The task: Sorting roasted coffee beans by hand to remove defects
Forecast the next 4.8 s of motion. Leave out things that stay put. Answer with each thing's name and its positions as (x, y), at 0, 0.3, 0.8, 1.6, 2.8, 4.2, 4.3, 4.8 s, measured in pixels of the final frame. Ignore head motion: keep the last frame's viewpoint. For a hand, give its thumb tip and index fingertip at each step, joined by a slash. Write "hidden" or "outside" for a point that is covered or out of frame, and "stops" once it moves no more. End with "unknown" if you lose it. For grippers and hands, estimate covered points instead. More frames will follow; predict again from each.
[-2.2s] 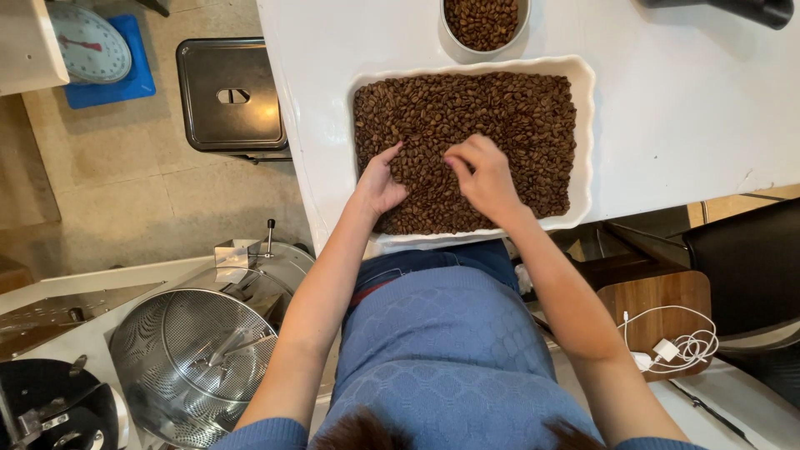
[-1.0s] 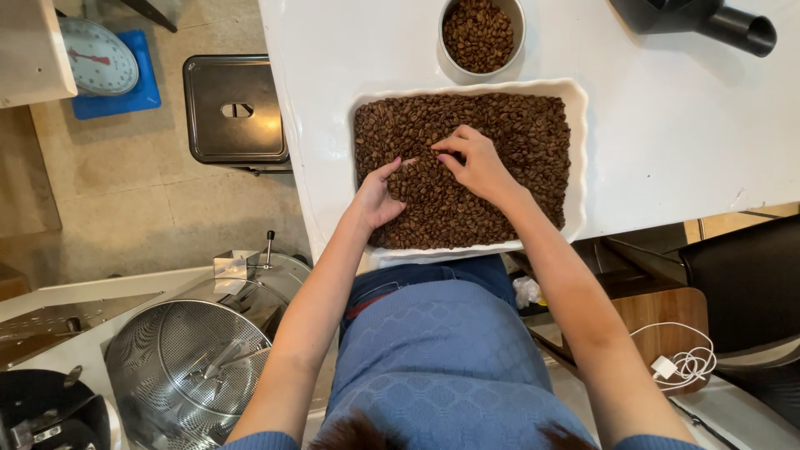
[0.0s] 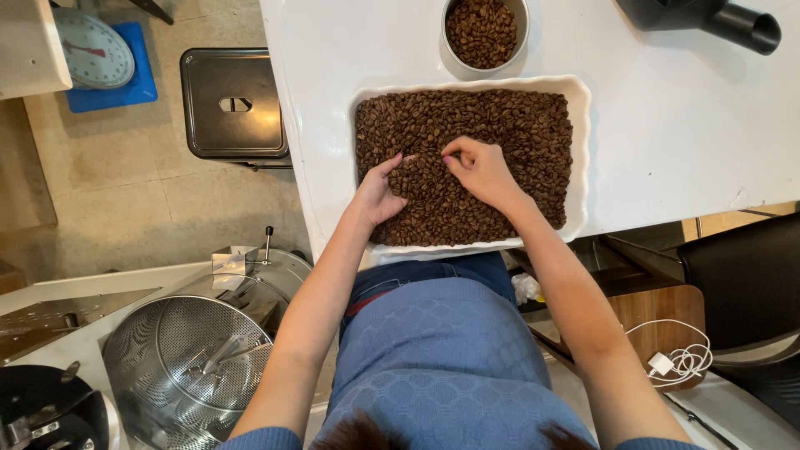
right hand: (454, 160)/(445, 155) (443, 165)/(436, 164) (456, 158)/(442, 162) (443, 152)/(440, 151) (442, 129)/(435, 123) (447, 138)/(442, 132) (447, 136)/(441, 131) (451, 138)/(445, 138)

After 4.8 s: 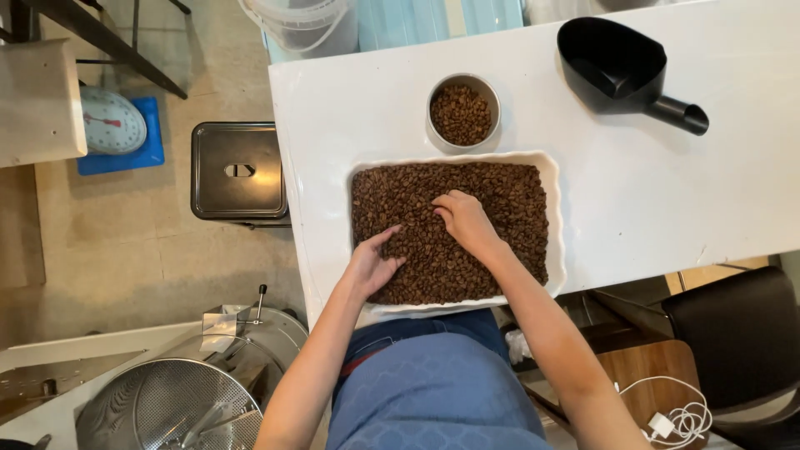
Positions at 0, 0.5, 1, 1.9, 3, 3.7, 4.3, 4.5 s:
left hand: (395, 228)/(405, 221) (405, 230)/(404, 221) (408, 230)/(398, 227) (424, 207)/(434, 217) (413, 217)/(429, 220) stops
right hand: (439, 207)/(434, 207) (464, 101)/(473, 79) (479, 211)/(489, 205) (459, 222)/(468, 206) (468, 238)/(458, 217) (463, 232)/(449, 214) (445, 222)/(438, 220) (441, 223)/(437, 221)

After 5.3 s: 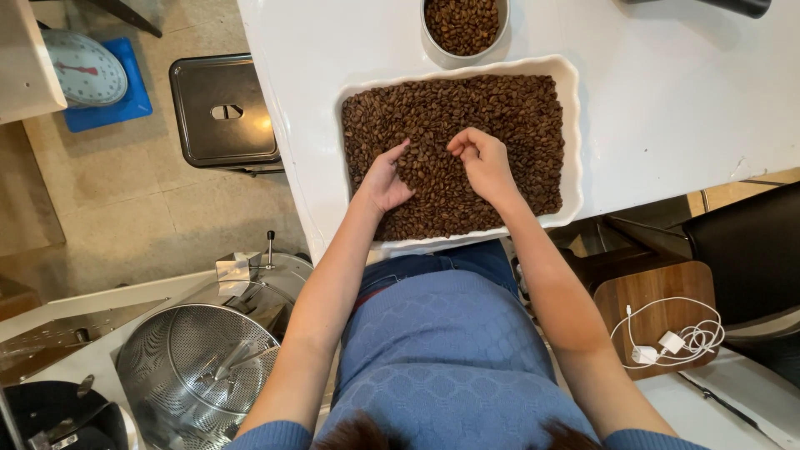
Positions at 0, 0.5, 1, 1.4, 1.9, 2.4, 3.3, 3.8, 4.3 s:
left hand: (411, 141)/(431, 146) (408, 143)/(427, 148) (408, 138)/(428, 148) (413, 141)/(430, 149) (409, 144)/(427, 149) (409, 144)/(427, 148) (401, 160)/(407, 151) (397, 144)/(396, 156) (401, 140)/(406, 150)
right hand: (471, 145)/(450, 147) (420, 164)/(411, 157) (412, 170)/(409, 170) (435, 150)/(424, 157) (443, 140)/(427, 145) (418, 133)/(412, 131) outside (519, 124)/(511, 124) (472, 135)/(465, 133)

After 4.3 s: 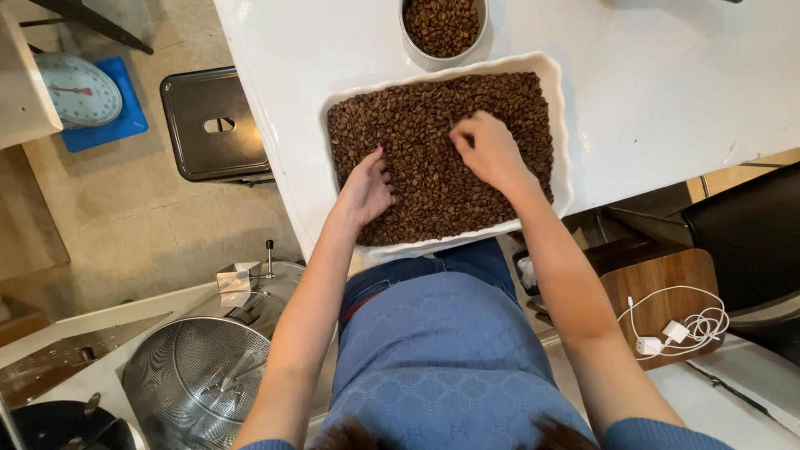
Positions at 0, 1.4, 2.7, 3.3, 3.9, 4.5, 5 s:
right hand: (457, 136)/(451, 134) (467, 38)/(456, 43) (417, 160)/(409, 147) (417, 156)/(412, 154) (441, 146)/(441, 148) (450, 149)/(432, 140) (439, 156)/(422, 138)

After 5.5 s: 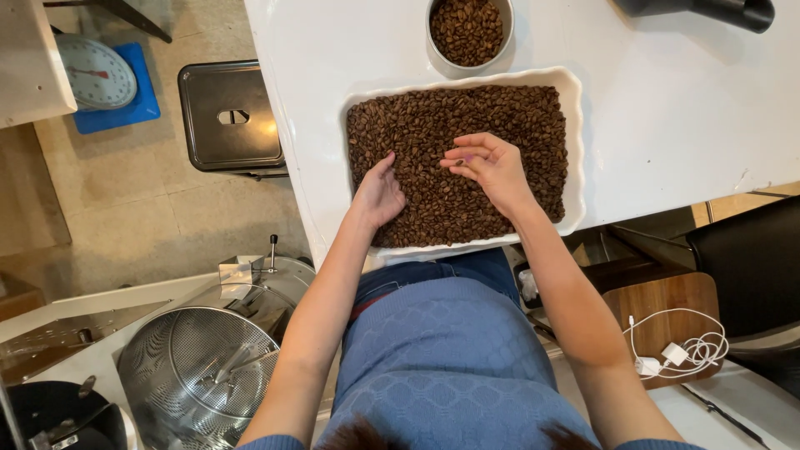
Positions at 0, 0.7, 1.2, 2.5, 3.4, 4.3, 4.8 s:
left hand: (403, 136)/(403, 154) (403, 141)/(401, 157) (397, 160)/(408, 153) (399, 153)/(397, 153) (438, 143)/(436, 146) (488, 200)/(437, 171) (469, 176)/(411, 161)
right hand: (462, 156)/(453, 142) (470, 150)/(444, 132) (476, 52)/(465, 37) (461, 70)/(455, 71) (467, 136)/(471, 133) (523, 149)/(515, 141) (473, 155)/(476, 150)

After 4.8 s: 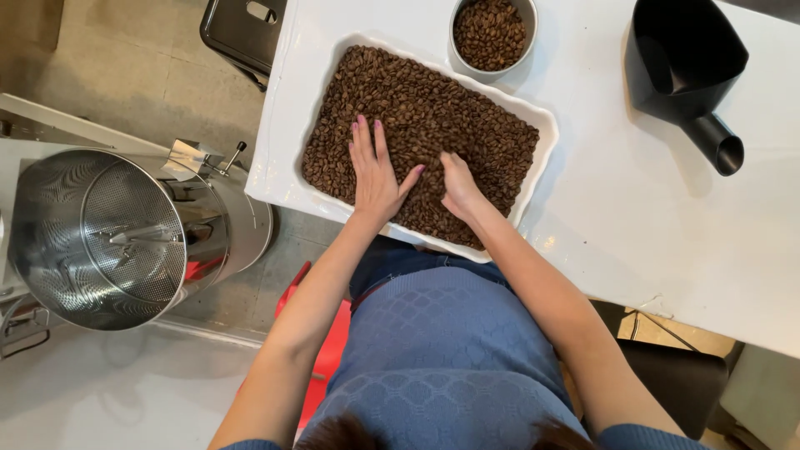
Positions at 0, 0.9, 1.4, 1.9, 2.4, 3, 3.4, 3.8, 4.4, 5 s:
left hand: (423, 164)/(377, 119) (406, 156)/(371, 118) stops
right hand: (435, 146)/(445, 148) (415, 117)/(413, 110) (471, 133)/(460, 126) (451, 111)/(451, 104) (451, 109)/(451, 108) (457, 121)/(460, 126) (448, 118)/(441, 124) (408, 124)/(402, 117) (405, 125)/(402, 120) (425, 110)/(416, 119)

